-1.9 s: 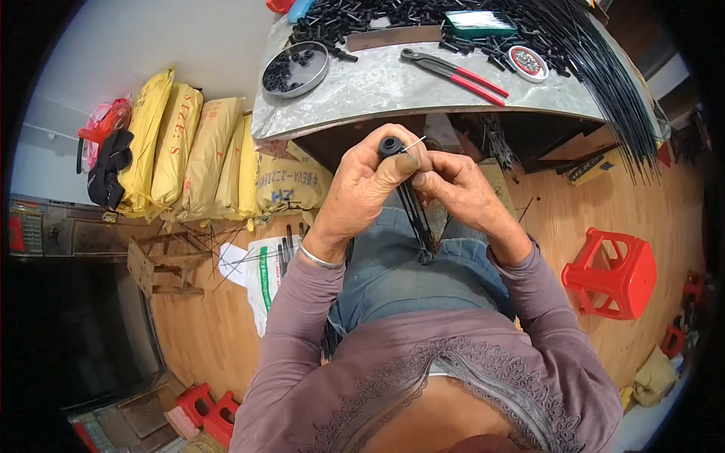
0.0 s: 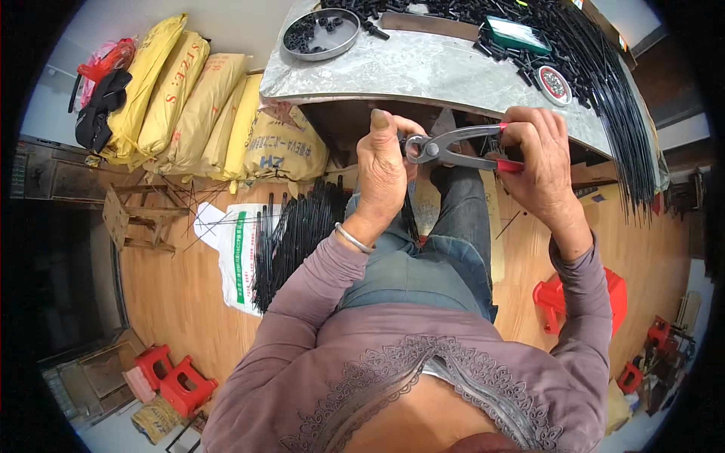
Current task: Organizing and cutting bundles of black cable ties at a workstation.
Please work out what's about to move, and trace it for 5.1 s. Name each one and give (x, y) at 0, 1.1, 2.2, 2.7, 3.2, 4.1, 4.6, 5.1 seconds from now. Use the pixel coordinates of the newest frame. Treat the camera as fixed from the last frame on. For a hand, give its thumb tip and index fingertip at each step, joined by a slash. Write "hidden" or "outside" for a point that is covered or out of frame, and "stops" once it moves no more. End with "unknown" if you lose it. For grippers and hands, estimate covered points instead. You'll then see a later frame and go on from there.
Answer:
red-handled cutting pincers: (459, 147) (474, 213) (468, 214) (462, 209) (452, 189) hidden hidden (497, 113)
black rib bundle with hub: (408, 204) (401, 203) (413, 212) (411, 213) (413, 195) (420, 190) (396, 208) (395, 195)
left hand: (373, 112)/(422, 141) (402, 122)/(427, 163) (406, 126)/(438, 176) (407, 125)/(440, 178) (391, 118)/(426, 163) (423, 108)/(454, 156) (395, 122)/(436, 165) (383, 135)/(428, 130)
right hand: (506, 156)/(513, 134) (491, 250)/(489, 239) (474, 229)/(457, 242) (466, 225)/(457, 244) (463, 204)/(469, 215) (576, 82)/(580, 74) (565, 69)/(571, 68) (481, 97)/(482, 119)

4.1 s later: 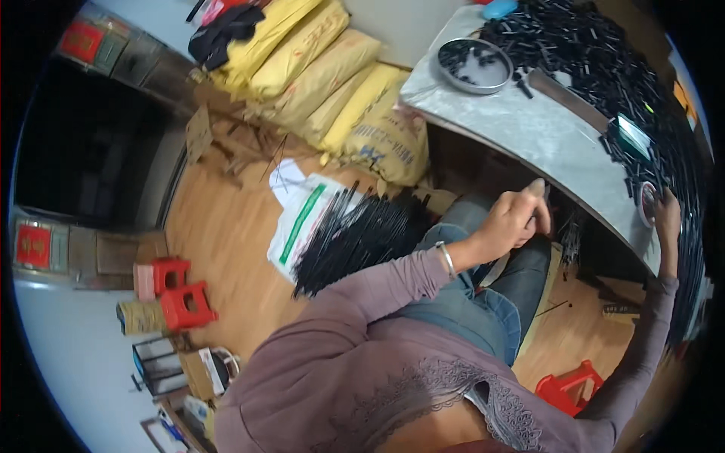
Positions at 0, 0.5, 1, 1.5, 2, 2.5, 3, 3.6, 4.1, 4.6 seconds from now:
red-handled cutting pincers: hidden hidden (588, 207) (548, 205) (549, 191) (540, 201) (538, 199) (529, 194) (519, 267) (517, 248)
black rib bundle with hub: (501, 251) (457, 264) (475, 251) (481, 244) (484, 252) (484, 251) (480, 247) (478, 253) (474, 254) (479, 264)
left hand: (533, 181)/(539, 232) (510, 189)/(523, 235) (496, 197)/(530, 203) (488, 202)/(514, 193) (493, 209)/(518, 190) (488, 191)/(520, 186) (486, 191)/(516, 183) (481, 182)/(516, 198) (483, 167)/(511, 219) (492, 182)/(511, 230)
right hand: (661, 194)/(666, 187) (655, 178)/(661, 179) (581, 188)/(575, 208) (529, 196)/(516, 213) (526, 190)/(519, 194) (516, 204)/(509, 210) (513, 204)/(507, 209) (505, 207)/(502, 203) (508, 286)/(498, 271) (528, 277)/(534, 260)

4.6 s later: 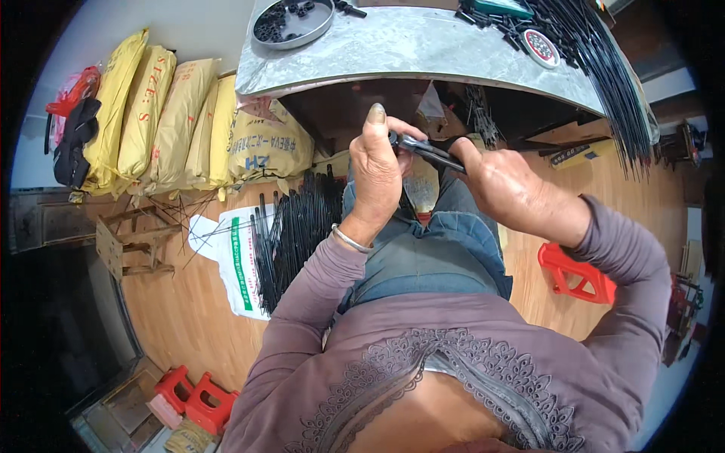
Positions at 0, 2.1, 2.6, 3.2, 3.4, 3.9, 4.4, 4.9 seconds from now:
red-handled cutting pincers: (439, 156) (495, 39) stops
black rib bundle with hub: (403, 195) (290, 207) (291, 195) (293, 196) hidden hidden hidden hidden
bunch of loose black ribs: hidden hidden hidden (613, 43) outside outside outside outside
left hand: (372, 107)/(422, 143) (304, 205)/(286, 199) (318, 180)/(303, 170) (330, 170)/(319, 161) (394, 138)/(397, 139) outside outside outside
right hand: (467, 177)/(464, 158) (589, 50)/(596, 51) (586, 48)/(588, 48) (604, 37)/(603, 38) outside (528, 15)/outside (583, 47)/(588, 48) (600, 16)/(600, 21)

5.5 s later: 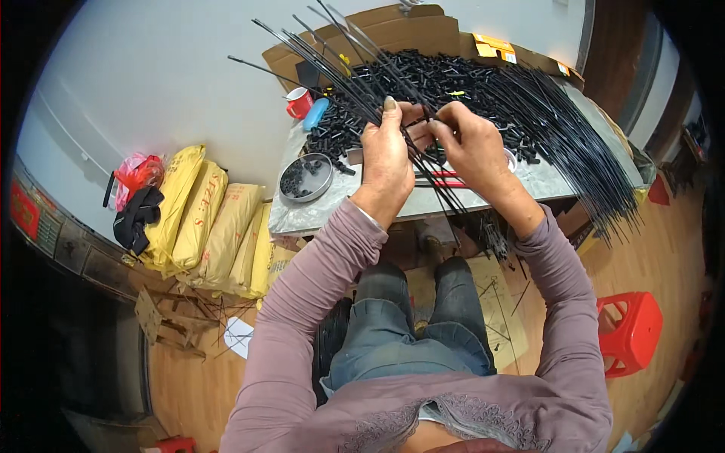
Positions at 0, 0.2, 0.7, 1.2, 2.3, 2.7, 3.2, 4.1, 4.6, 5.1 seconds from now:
bunch of loose black ribs: (387, 127) (384, 133) (383, 124) (352, 120) (364, 136) (335, 146) (367, 130) (380, 130) (367, 149) (357, 156)
left hand: (388, 100)/(406, 108) (383, 105)/(400, 113) (352, 66)/(372, 72) (354, 79)/(363, 90) (330, 90)/(344, 92) (280, 76)/(304, 82) (325, 82)/(345, 77) (344, 78)/(366, 80) (349, 102)/(364, 97) (342, 111)/(357, 108)
right hand: (433, 125)/(442, 120) (420, 127)/(426, 122) (388, 176)/(391, 182) (346, 151)/(351, 149) (386, 136)/(384, 142) (449, 83)/(448, 96) (371, 140)/(371, 148) (396, 166)/(393, 171) (419, 196)/(415, 194) (463, 186)/(463, 180)

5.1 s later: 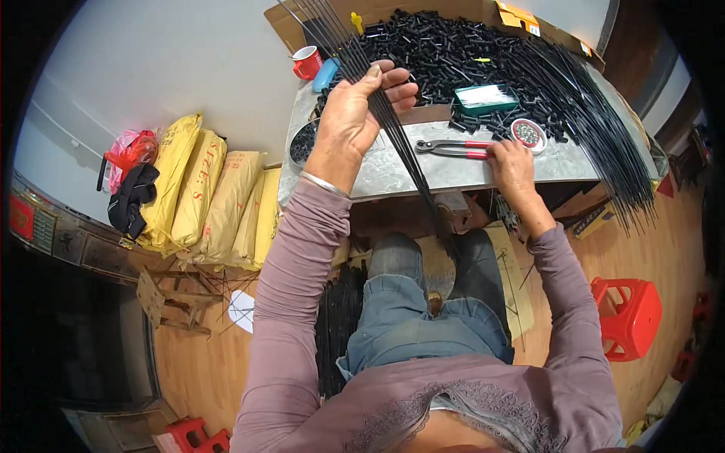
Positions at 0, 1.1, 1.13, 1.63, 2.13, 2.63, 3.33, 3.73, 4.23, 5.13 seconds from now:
bunch of loose black ribs: (387, 119) (388, 108) (392, 108) (420, 121) (380, 122) (370, 151) (408, 140) (401, 153) (397, 143) (398, 142)
left hand: (373, 67)/(389, 66) (366, 44)/(383, 44) (379, 49)/(396, 51) (415, 63)/(431, 73) (381, 68)/(396, 65) (376, 143)/(403, 140) (426, 164)/(431, 159) (418, 211)/(416, 149) (397, 120)/(411, 111) (400, 117)/(410, 110)
right hand: (492, 158)/(492, 151) (541, 193)/(526, 200) (540, 186)/(524, 192) (440, 169)/(431, 187) (484, 158)/(482, 147) (385, 169)/(369, 158) (392, 91)/(377, 93) (390, 161)/(377, 164) (391, 164)/(379, 157) (460, 54)/(459, 55)

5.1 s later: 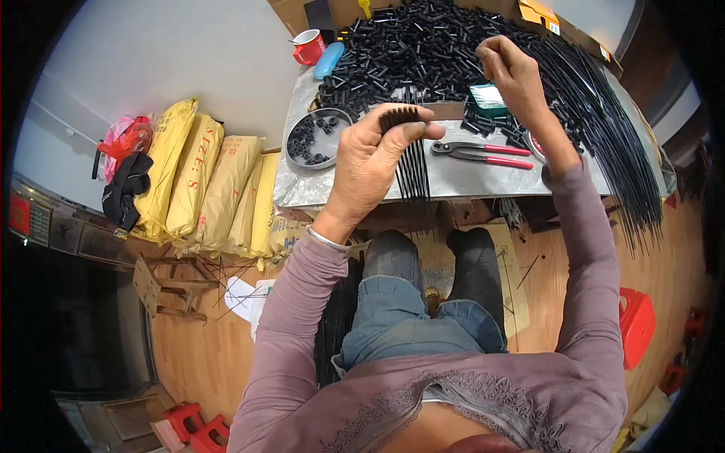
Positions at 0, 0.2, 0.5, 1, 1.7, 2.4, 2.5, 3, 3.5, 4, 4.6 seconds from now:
bunch of loose black ribs: (410, 153) (409, 157) (412, 158) (411, 159) (415, 162) (411, 161) (410, 163) (408, 169) (414, 157) (447, 163) (439, 177)
thin silver wire: (478, 52) (434, 106) (435, 108) (427, 106) (430, 111) (419, 112) (416, 111) (399, 117) (374, 105) (472, 98) (455, 145)
left hand: (414, 123)/(426, 115) (417, 124)/(428, 116) (422, 125)/(432, 117) (424, 126)/(433, 119) (427, 125)/(438, 121) (424, 139)/(430, 113) (421, 141)/(427, 113) (421, 142)/(433, 128) (437, 203)/(438, 171) (444, 202)/(430, 144) (439, 221)/(424, 162)
right hand: (483, 50)/(481, 51) (451, 111)/(444, 102) (451, 112)/(443, 104) (442, 108)/(443, 101) (453, 108)/(458, 101) (437, 117)/(438, 106) (432, 115)/(435, 102) (419, 121)/(418, 103) (385, 106)/(390, 96) (425, 80)/(428, 77) (499, 93)/(498, 89)

